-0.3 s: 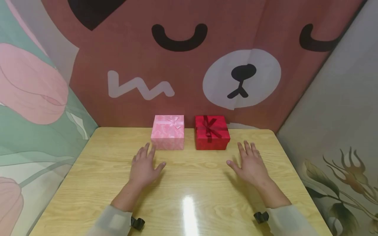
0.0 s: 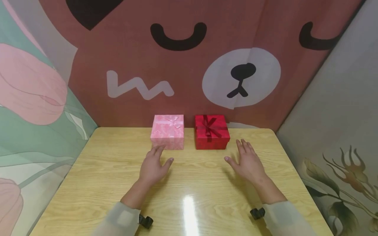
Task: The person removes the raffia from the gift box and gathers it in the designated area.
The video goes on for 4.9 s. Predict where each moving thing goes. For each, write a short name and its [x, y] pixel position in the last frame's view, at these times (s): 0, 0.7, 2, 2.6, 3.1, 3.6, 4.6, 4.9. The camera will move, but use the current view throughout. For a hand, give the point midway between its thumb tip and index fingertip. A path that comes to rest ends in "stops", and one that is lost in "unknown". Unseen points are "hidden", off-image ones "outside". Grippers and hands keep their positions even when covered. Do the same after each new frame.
red gift box lid with ribbon bow: [211, 127] [211, 127] [211, 127] [212, 128] [212, 131] [211, 135] [207, 145] [206, 149]
red gift box base: [211, 144] [211, 144] [211, 144] [212, 145] [211, 148] [210, 153] [206, 165] [205, 169]
left hand: [170, 152] [188, 146] [200, 136] [200, 137] [199, 140] [197, 144] [193, 155] [191, 160]
right hand: [233, 149] [232, 142] [227, 136] [225, 138] [224, 142] [223, 147] [221, 157] [221, 163]

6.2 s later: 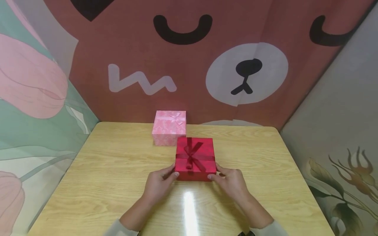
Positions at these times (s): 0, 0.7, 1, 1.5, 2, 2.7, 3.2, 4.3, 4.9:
red gift box lid with ribbon bow: [196, 155] [191, 155] [192, 153] [193, 148] [196, 146] [205, 149] [201, 151] [190, 150] [178, 150]
left hand: [179, 169] [174, 168] [175, 166] [175, 162] [176, 160] [186, 159] [182, 156] [172, 158] [162, 157]
right hand: [213, 169] [209, 168] [210, 167] [212, 162] [215, 161] [228, 162] [224, 159] [208, 159] [195, 158]

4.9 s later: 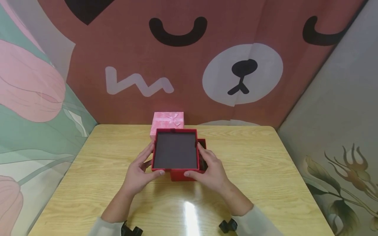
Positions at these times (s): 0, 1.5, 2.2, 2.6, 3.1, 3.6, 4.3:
red gift box lid with ribbon bow: [175, 150] [144, 153] [133, 155] [129, 156] [129, 155] [128, 157] [130, 152]
left hand: [160, 157] [128, 160] [118, 162] [114, 163] [114, 160] [115, 161] [117, 156]
right hand: [193, 158] [160, 160] [149, 161] [145, 161] [145, 161] [144, 161] [144, 157]

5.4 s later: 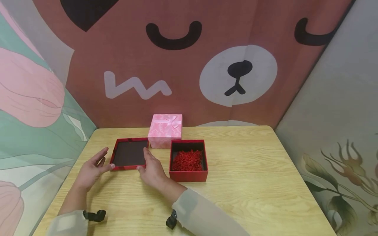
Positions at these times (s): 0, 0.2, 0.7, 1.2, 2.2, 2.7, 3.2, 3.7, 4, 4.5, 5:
bunch of red raffia: [187, 161] [187, 161] [187, 161] [187, 161] [187, 161] [187, 161] [175, 156] [174, 159] [174, 160] [177, 159] [185, 157]
left hand: [112, 156] [115, 154] [130, 152] [143, 154] [170, 159] [176, 162] stops
right hand: [142, 157] [141, 157] [147, 154] [164, 153] [182, 153] [181, 155] [178, 157] [175, 168] [176, 170] [176, 166] [182, 156]

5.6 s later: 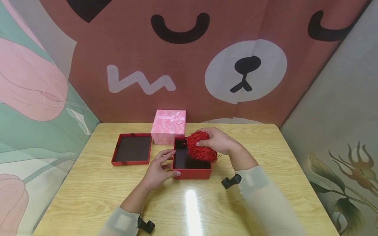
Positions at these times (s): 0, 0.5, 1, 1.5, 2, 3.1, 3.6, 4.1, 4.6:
bunch of red raffia: [201, 147] [219, 141] [234, 143] [243, 149] [248, 153] [252, 152] stops
right hand: [197, 142] [216, 134] [232, 136] [242, 141] [248, 145] [248, 142] [244, 141] [226, 146] [211, 157]

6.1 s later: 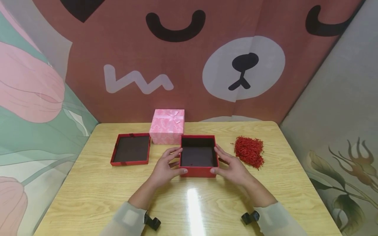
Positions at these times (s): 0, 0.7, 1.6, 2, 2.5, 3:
red gift box base: [198, 156] [204, 153] [209, 143] [210, 137] [212, 132] [214, 127]
left hand: [186, 159] [192, 155] [198, 143] [200, 138] [203, 132] [205, 126]
right hand: [214, 159] [220, 156] [223, 142] [225, 136] [227, 130] [229, 125]

